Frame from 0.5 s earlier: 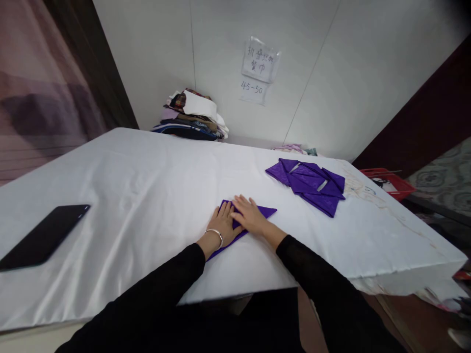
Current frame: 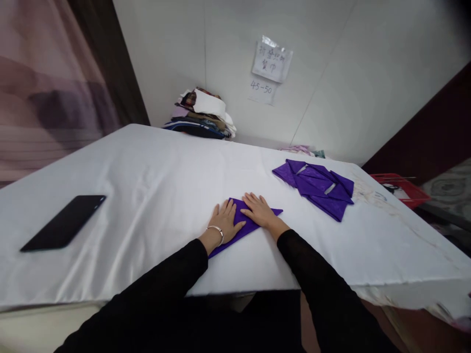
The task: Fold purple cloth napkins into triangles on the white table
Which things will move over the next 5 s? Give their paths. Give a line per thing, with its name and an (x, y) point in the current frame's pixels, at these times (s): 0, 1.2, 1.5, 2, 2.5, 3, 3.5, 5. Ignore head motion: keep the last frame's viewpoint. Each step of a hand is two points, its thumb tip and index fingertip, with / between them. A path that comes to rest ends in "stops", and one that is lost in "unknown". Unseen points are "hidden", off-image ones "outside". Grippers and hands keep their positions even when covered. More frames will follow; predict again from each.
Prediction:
left hand: (244, 222)/(236, 205) (241, 233)/(235, 214) unknown
right hand: (241, 211)/(241, 198) (240, 202)/(236, 199) (238, 200)/(236, 201) (237, 200)/(236, 202) (236, 201)/(234, 196) (236, 199)/(232, 193) (267, 197)/(266, 191) (229, 236)/(229, 215)

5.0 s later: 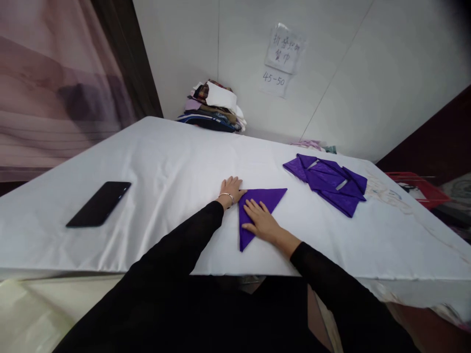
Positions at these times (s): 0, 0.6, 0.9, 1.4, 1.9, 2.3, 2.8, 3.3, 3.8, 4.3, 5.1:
left hand: (246, 190)/(242, 181) (244, 190)/(241, 189) (241, 191)/(238, 194) (238, 192)/(236, 194) (233, 201)/(237, 206) (244, 203)/(241, 206) (242, 202)/(240, 208) (242, 201)/(238, 208) (240, 199)/(235, 206) (237, 198)/(233, 205) (228, 202)/(230, 201)
right hand: (242, 224)/(241, 205) (237, 264)/(228, 239) (261, 242)/(248, 227) (253, 240)/(239, 230) (268, 203)/(266, 199) (267, 190)/(268, 185) (267, 183)/(267, 184) stops

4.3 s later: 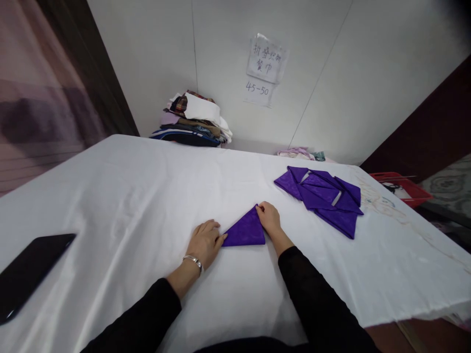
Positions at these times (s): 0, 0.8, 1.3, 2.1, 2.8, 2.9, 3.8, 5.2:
left hand: (225, 234)/(220, 242) (214, 241)/(217, 238) (268, 241)/(260, 219) (267, 245)/(259, 221) (251, 247)/(238, 223) (243, 252)/(231, 227) unknown
right hand: (257, 206)/(258, 211) (258, 206)/(258, 208) (259, 206)/(258, 208) (252, 212)/(250, 205) (242, 214)/(244, 203) (241, 214)/(244, 203) (244, 209)/(247, 199) (260, 202)/(262, 196)

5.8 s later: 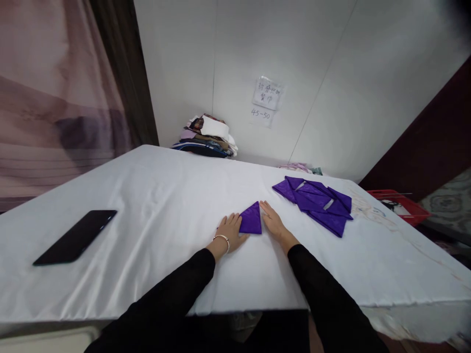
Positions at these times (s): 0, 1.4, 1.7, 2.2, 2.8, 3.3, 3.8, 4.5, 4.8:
left hand: (248, 234)/(242, 218) (248, 234)/(242, 218) (244, 232)/(242, 218) (244, 232)/(242, 217) (252, 241)/(241, 231) (246, 233)/(245, 229) (253, 235)/(250, 235) (241, 221)/(245, 209) (246, 221)/(246, 209)
right hand: (262, 214)/(257, 202) (257, 198)/(256, 193) (268, 219)/(259, 203) (264, 215)/(261, 203) (258, 226)/(261, 212) (254, 220)/(265, 205) (262, 224)/(258, 205) (241, 219)/(243, 205) (243, 230)/(248, 213)

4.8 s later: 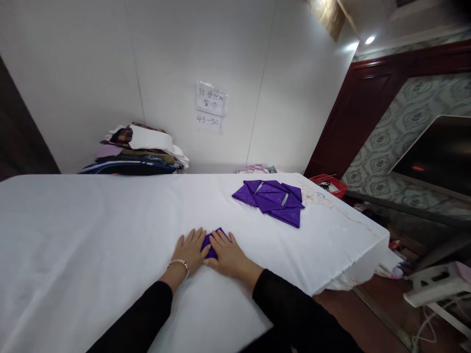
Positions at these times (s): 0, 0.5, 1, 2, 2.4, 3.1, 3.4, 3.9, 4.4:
left hand: (207, 247)/(206, 232) (186, 243)/(184, 232) (212, 232)/(211, 225) (190, 232)/(193, 226) (212, 237)/(214, 231) (208, 239)/(211, 227) (206, 239)/(209, 226) (206, 233)/(199, 225) (185, 237)/(183, 229)
right hand: (204, 262)/(208, 237) (213, 275)/(215, 245) (213, 274)/(214, 244) (214, 276)/(211, 253) (214, 277)/(213, 251) (204, 265)/(207, 232) (203, 269)/(207, 237) (222, 280)/(223, 251) (231, 283)/(229, 256)

